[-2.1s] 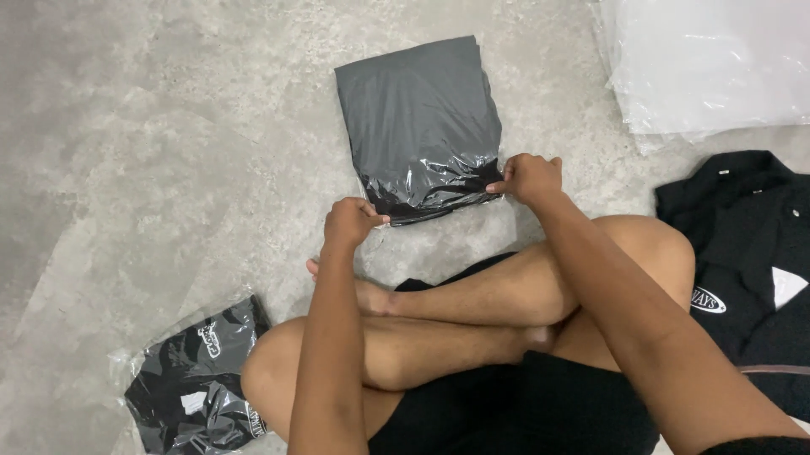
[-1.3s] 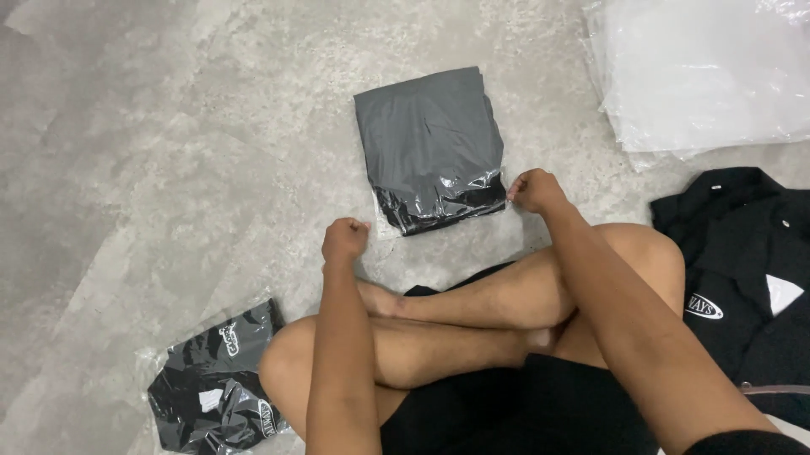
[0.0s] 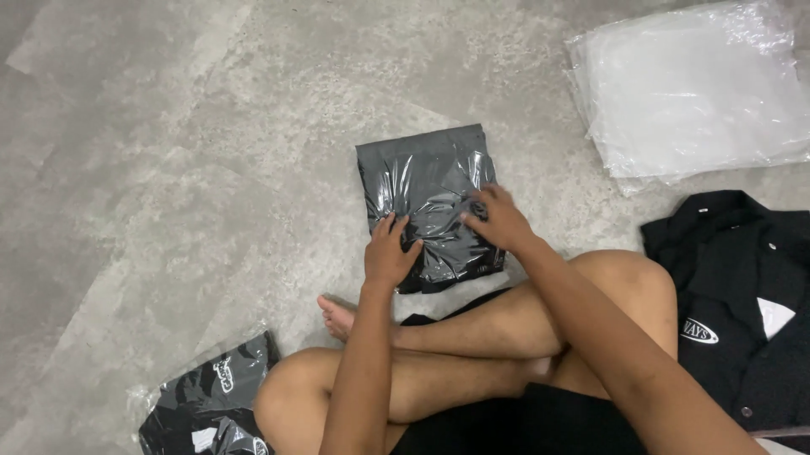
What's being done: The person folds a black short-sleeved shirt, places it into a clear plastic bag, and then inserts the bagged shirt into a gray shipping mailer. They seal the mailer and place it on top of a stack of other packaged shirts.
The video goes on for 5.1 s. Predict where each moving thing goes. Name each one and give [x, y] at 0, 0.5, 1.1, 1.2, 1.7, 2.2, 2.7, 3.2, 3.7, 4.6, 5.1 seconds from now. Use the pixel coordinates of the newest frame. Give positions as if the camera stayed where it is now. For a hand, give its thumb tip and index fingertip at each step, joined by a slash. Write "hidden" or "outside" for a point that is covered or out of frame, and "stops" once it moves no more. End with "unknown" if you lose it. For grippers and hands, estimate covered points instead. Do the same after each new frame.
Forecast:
folded black shirt in clear plastic bag: [429, 206] [441, 207] [462, 207] [462, 204] [435, 208] [428, 205] [446, 205] [444, 208] [431, 215] [400, 189] [82, 436]
left hand: [421, 241]/[406, 218] [435, 252]/[414, 230] [380, 221]/[384, 227] [400, 225]/[381, 223] [387, 237]/[367, 226] [400, 274]/[379, 286] [429, 271]/[411, 266] [414, 233]/[387, 213] [394, 239]/[370, 243] [345, 229]/[334, 203] outside
right hand: [459, 216]/[470, 195] [487, 202]/[487, 193] [400, 266]/[408, 247] [419, 229]/[426, 210] [474, 193]/[484, 179] [482, 173]/[490, 140] [447, 209]/[454, 202] [437, 208]/[443, 177] [447, 192]/[460, 153] [439, 172]/[442, 138] [108, 347]/[84, 327]

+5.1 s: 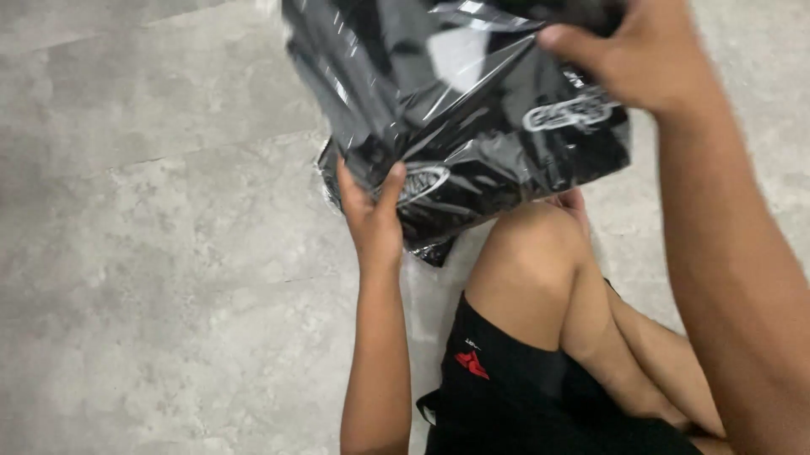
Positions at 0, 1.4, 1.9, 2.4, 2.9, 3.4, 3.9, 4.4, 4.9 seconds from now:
folded black shirt in clear plastic bag: [462, 88] [415, 187] [415, 187] [413, 186] [411, 189] [416, 189] [426, 181] [434, 180] [433, 179]
left hand: [405, 167]/[357, 139] [390, 157]/[351, 136] [389, 156]/[352, 139] [380, 164]/[347, 146] [350, 165]/[318, 171] [382, 225]/[369, 239] [399, 215]/[389, 224] [414, 219]/[409, 230] [413, 218]/[409, 229]
right hand: [555, 38]/outside [398, 177]/[404, 132] [414, 149]/[427, 114] [432, 154]/[446, 120] [427, 202]/[422, 155] [439, 163]/[460, 125] [471, 149]/[489, 128] [456, 174]/[477, 115] [456, 171]/[478, 114]

